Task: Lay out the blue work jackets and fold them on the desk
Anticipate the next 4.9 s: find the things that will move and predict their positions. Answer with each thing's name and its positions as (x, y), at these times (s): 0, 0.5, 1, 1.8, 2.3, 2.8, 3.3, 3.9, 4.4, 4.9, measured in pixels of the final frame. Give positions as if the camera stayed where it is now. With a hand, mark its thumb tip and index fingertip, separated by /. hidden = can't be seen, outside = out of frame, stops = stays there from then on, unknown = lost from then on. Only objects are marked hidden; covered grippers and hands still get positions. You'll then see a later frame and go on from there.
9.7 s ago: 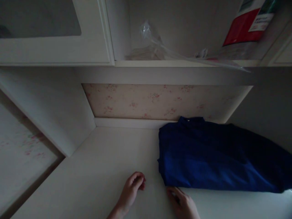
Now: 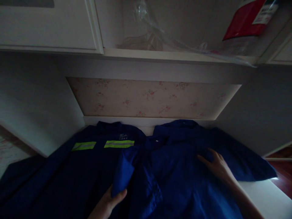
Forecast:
blue work jacket with split reflective stripe: (176, 179) (165, 176) (104, 169) (81, 212) (76, 211) (70, 209) (89, 194) (99, 184) (107, 176) (107, 176)
left hand: (120, 190)/(124, 183) (124, 175)/(128, 167) (62, 142)/(64, 139) (51, 215)/(68, 199) unknown
right hand: (198, 155)/(206, 150) (185, 156)/(184, 157) (147, 130)/(148, 127) outside unknown

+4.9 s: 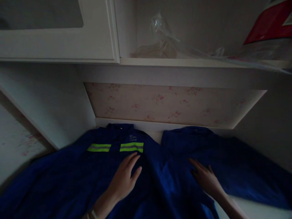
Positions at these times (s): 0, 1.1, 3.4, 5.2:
blue work jacket with continuous reflective stripe: (224, 161) (183, 183) hidden (112, 178)
left hand: (138, 167)/(139, 156) (151, 174)/(153, 163) unknown
right hand: (193, 170)/(188, 159) (211, 166)/(215, 166) unknown

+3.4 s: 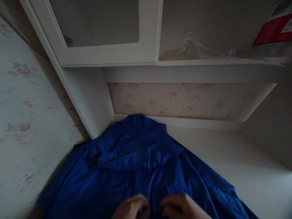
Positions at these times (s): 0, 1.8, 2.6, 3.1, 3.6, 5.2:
blue work jacket with continuous reflective stripe: hidden (142, 157) (141, 151) (145, 157) (146, 152) (130, 149)

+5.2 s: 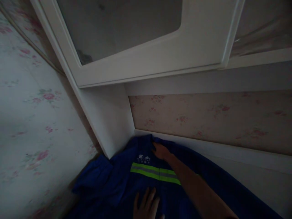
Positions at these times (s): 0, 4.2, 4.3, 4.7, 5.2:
blue work jacket with continuous reflective stripe: (153, 186) hidden outside outside outside
right hand: (152, 151)/(151, 145) outside unknown

